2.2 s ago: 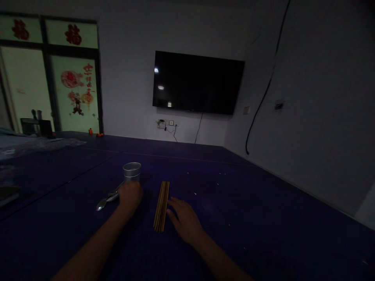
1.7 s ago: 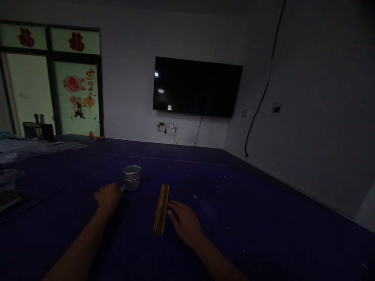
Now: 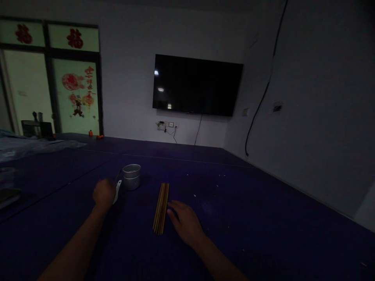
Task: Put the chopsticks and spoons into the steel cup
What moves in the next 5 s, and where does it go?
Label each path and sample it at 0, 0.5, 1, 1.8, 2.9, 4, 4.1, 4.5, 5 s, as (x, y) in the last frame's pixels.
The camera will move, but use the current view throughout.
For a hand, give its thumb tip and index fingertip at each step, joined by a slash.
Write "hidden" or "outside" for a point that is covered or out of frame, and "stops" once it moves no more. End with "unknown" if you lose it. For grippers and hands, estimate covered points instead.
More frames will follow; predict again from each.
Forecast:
short steel spoon: (133, 180) (153, 173) (174, 185) (170, 193) (166, 199) (174, 206) stops
right hand: (169, 211)/(166, 205) (173, 206)/(168, 198) (172, 208)/(169, 194) (179, 211)/(169, 197) (168, 220)/(162, 202) (170, 221)/(166, 214) stops

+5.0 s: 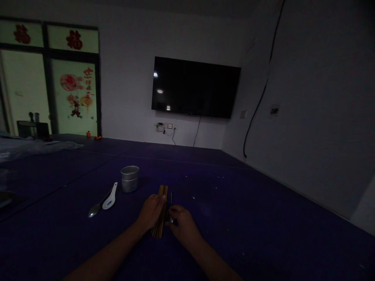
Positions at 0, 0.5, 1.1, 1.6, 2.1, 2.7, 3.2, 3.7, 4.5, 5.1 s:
white ceramic spoon: (110, 198) (110, 198) (110, 198) (110, 198) (110, 198) (110, 198) (110, 198) (111, 188) (111, 175) (178, 203)
left hand: (166, 197)/(167, 206) (167, 197)/(169, 207) (166, 197)/(168, 207) (166, 197)/(167, 207) (166, 197)/(167, 208) (166, 197)/(167, 208) (128, 190)/(127, 192) (117, 188)/(116, 190) (113, 183)/(115, 177) (175, 211)/(177, 205)
right hand: (168, 225)/(163, 219) (169, 221)/(163, 219) (168, 222)/(163, 218) (167, 222)/(163, 217) (167, 222)/(163, 217) (167, 221)/(163, 217) (166, 218)/(163, 215) (166, 217)/(162, 215) (166, 217)/(162, 216) (170, 218)/(165, 200)

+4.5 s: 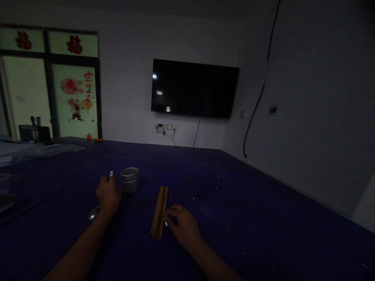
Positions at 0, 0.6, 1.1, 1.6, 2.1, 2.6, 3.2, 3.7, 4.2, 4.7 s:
white ceramic spoon: (111, 176) (178, 204) (178, 205) (182, 195) (180, 211) (179, 214) (178, 215) stops
left hand: (114, 185)/(115, 179) (175, 212)/(177, 206) (177, 211)/(181, 204) (168, 207)/(176, 199) (168, 205)/(174, 202) (169, 207)/(174, 205) (170, 208)/(174, 208) stops
right hand: (167, 218)/(163, 217) (171, 219)/(165, 201) (177, 213)/(169, 203) (183, 201)/(179, 205) (178, 205)/(175, 205) (179, 206)/(177, 212) (180, 208)/(178, 215) (180, 209)/(177, 214) (180, 210)/(175, 209) (179, 211)/(176, 209)

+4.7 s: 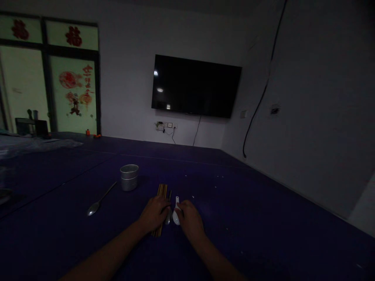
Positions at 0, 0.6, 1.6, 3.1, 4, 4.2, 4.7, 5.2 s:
long steel spoon: (100, 201) (100, 201) hidden (185, 184) (186, 207) stops
right hand: (178, 209)/(174, 207) (177, 208)/(174, 206) (176, 203)/(172, 204) (183, 197)/(179, 199) (188, 206)/(185, 211) stops

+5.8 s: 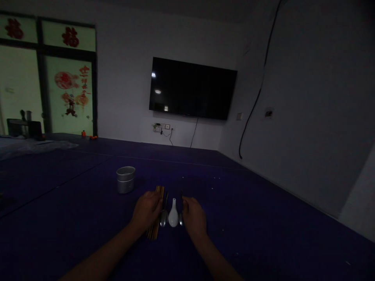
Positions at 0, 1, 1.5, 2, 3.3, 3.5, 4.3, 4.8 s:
steel cup: (126, 180) (138, 173) (178, 196) (202, 192) (201, 194) stops
left hand: (162, 201)/(164, 200) (138, 183)/(141, 182) (167, 212)/(173, 204) (153, 199)/(150, 207) (154, 203)/(150, 210) stops
right hand: (187, 203)/(181, 199) (177, 203)/(178, 192) (177, 203)/(189, 184) (192, 196)/(207, 187) (190, 192)/(216, 181) (181, 200)/(176, 194) (172, 211)/(167, 216) (171, 211)/(167, 215)

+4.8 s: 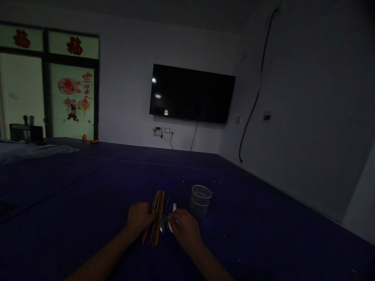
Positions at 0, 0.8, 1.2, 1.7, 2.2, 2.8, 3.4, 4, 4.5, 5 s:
pair of wooden chopsticks: (151, 216) (147, 216) (148, 216) (147, 216) (171, 199) (214, 204) (217, 190) stops
left hand: (154, 209)/(148, 216) (152, 211)/(146, 214) (152, 211)/(147, 216) (151, 212)/(146, 216) (164, 208)/(162, 211) (165, 211)/(168, 210) (160, 208)/(158, 214) (159, 208)/(157, 215) (157, 213)/(155, 218) (157, 213)/(152, 220)
right hand: (171, 217)/(166, 221) (172, 217)/(167, 222) (171, 217)/(166, 222) (172, 216)/(167, 222) (173, 209)/(170, 204) (204, 202)/(197, 199) (211, 189)/(208, 195) (209, 190)/(210, 189) (184, 202)/(181, 202) (171, 220)/(166, 218)

